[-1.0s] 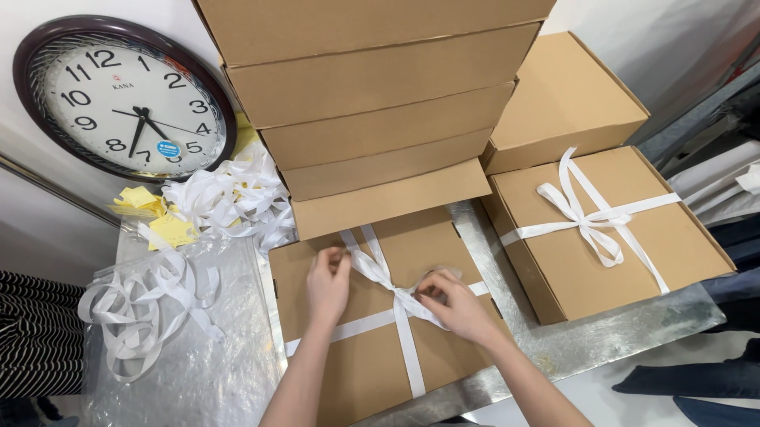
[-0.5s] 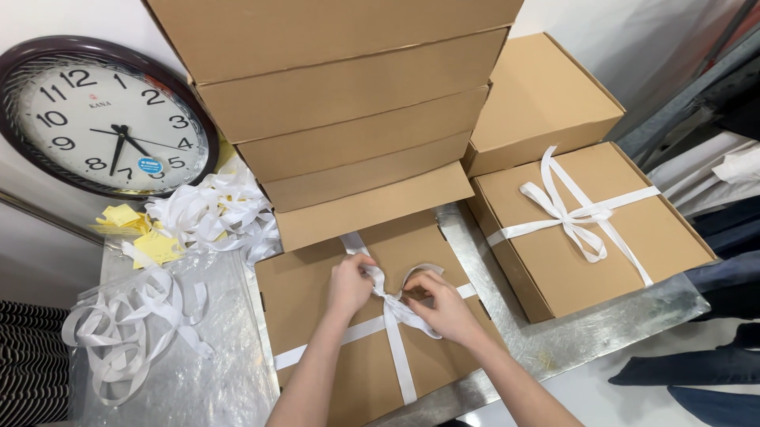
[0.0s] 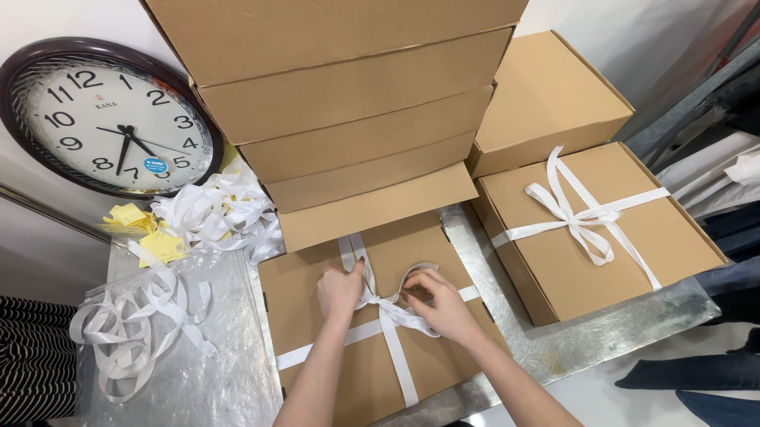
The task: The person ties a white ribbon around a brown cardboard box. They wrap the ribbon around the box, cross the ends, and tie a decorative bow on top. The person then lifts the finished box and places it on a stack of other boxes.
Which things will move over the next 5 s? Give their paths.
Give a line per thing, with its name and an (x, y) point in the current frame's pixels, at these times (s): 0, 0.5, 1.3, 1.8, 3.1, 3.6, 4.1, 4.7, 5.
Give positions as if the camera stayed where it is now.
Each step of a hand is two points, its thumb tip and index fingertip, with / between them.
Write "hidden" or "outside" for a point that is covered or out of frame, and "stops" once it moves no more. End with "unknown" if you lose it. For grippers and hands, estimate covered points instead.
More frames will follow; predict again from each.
brown cardboard gift box: (378, 319) (378, 319) (378, 319) (378, 319) (412, 374) outside outside outside outside
white satin ribbon: (384, 302) (385, 305) (388, 300) (386, 307) (412, 349) outside outside outside outside
left hand: (362, 262)/(346, 274) (360, 284)/(360, 284) (379, 295)/(389, 283) (302, 321)/(277, 304) outside outside outside outside outside
right hand: (407, 300)/(405, 289) (408, 299)/(406, 292) (403, 269)/(404, 269) (437, 253)/(451, 237) (503, 348)/(490, 337) outside outside outside outside

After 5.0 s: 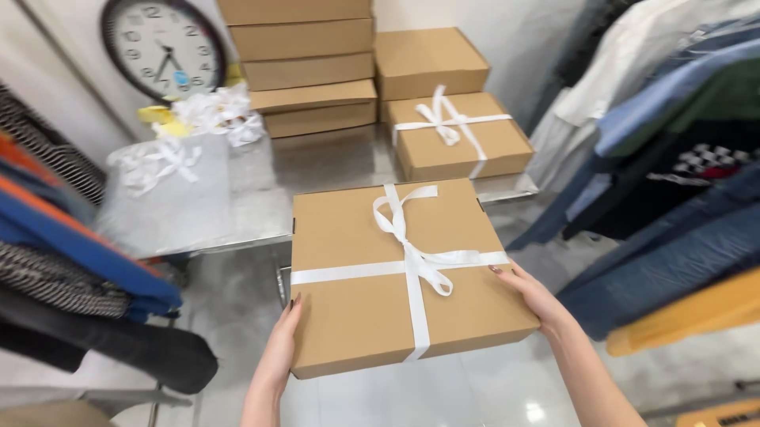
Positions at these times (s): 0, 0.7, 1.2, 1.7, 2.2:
brown cardboard gift box: (403, 267) (574, 182) (519, 112) (474, 83) (476, 86)
white satin ribbon: (410, 250) (570, 175) (517, 111) (475, 84) (476, 87)
left hand: (301, 296)/(314, 290) (501, 197)/(494, 203) (464, 121)/(458, 134) (427, 97)/(409, 111) (430, 98)/(418, 112)
right hand: (494, 269)/(483, 258) (653, 190)/(632, 184) (577, 119)/(565, 119) (522, 81)/(517, 84) (520, 84)/(523, 83)

